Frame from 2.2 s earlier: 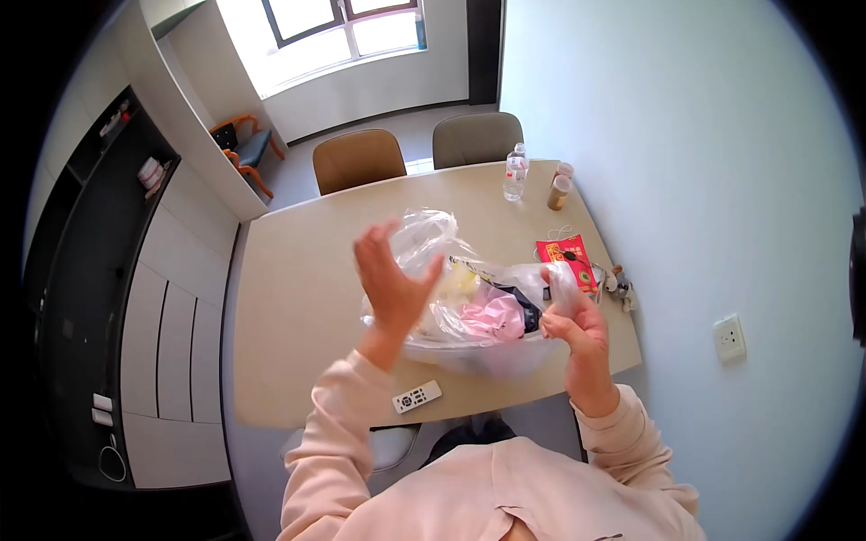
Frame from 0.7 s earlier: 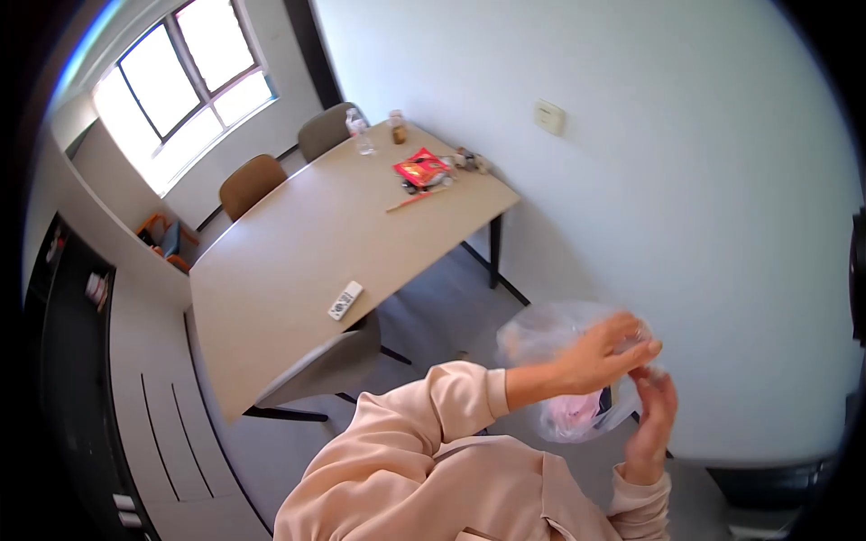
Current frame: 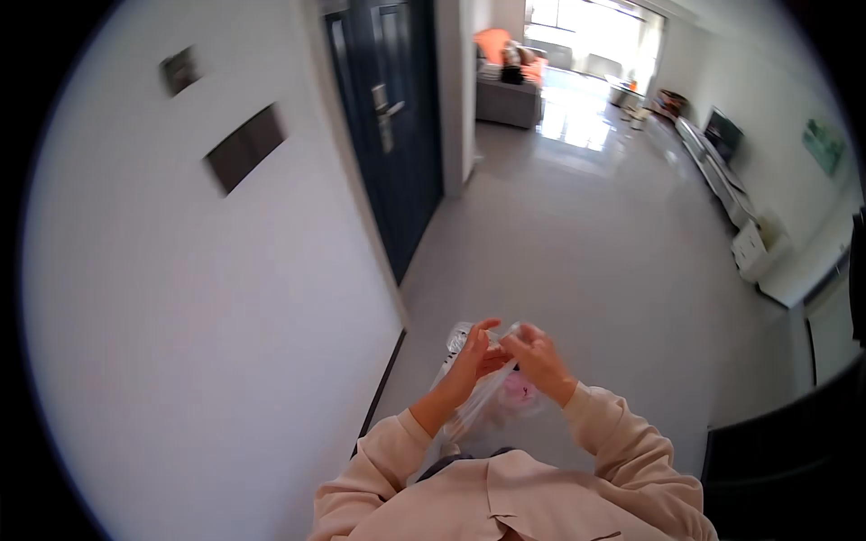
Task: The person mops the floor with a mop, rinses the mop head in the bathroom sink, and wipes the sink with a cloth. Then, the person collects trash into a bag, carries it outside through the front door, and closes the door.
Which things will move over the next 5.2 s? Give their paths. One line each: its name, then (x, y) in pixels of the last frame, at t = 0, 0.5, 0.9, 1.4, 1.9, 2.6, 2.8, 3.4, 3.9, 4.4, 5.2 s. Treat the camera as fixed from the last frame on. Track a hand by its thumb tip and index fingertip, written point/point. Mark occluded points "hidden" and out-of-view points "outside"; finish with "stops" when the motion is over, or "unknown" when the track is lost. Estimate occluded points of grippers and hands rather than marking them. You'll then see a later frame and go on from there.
translucent plastic trash bag: (494, 387) (575, 66) (498, 48) (421, 72) (407, 80) (416, 107) (413, 115) (371, 214) (331, 313) (331, 312) (375, 208)
dark blue front door: (403, 122) (403, 122) (403, 122) (403, 122) (365, 100) (406, 111) (416, 109) (399, 124) (389, 184) (411, 164) (404, 115)
left hand: (481, 329)/(495, 320) (496, 186)/(502, 190) (468, 156)/(472, 159) (440, 150)/(443, 153) (424, 144)/(429, 148) (430, 171)/(436, 174) (423, 184)/(430, 186) (371, 282)/(372, 281) (348, 365)/(346, 360) (349, 342)/(350, 343) (465, 215)/(461, 216)
right hand: (505, 334)/(507, 339) (548, 215)/(545, 217) (476, 129)/(478, 129) (394, 117)/(390, 110) (378, 136)/(379, 139) (374, 145)/(377, 147) (374, 145)/(378, 148) (369, 148)/(373, 151) (367, 145)/(370, 148) (390, 135)/(394, 136) (372, 141)/(377, 144)

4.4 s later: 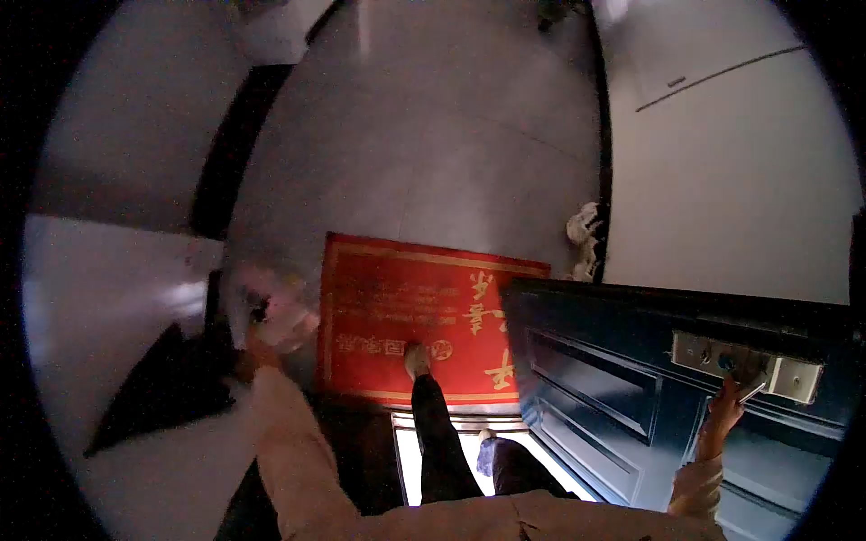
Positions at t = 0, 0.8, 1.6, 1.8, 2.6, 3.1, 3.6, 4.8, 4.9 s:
translucent plastic trash bag: (272, 308) outside hidden hidden hidden hidden hidden hidden hidden
dark blue front door: (656, 406) (717, 348) (779, 440) (764, 465) (764, 490) outside stops
left hand: (273, 318)/(279, 316) (532, 504)/(532, 496) outside outside outside unknown
right hand: (730, 376)/(725, 388) (732, 419)/(722, 411) unknown

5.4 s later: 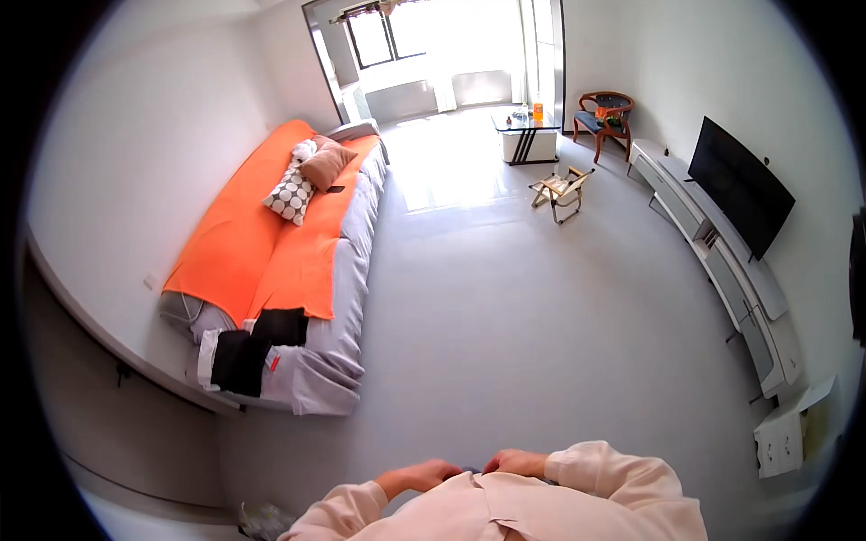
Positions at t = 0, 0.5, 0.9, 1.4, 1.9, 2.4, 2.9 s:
left hand: (460, 492)/(466, 480) (461, 337)/(469, 338) (523, 335)/(530, 341) (605, 478)/(604, 481) (716, 540)/outside unknown
right hand: (483, 478)/(486, 472) (479, 350)/(481, 359) (514, 367)/(512, 373) (586, 493)/(580, 490) outside unknown

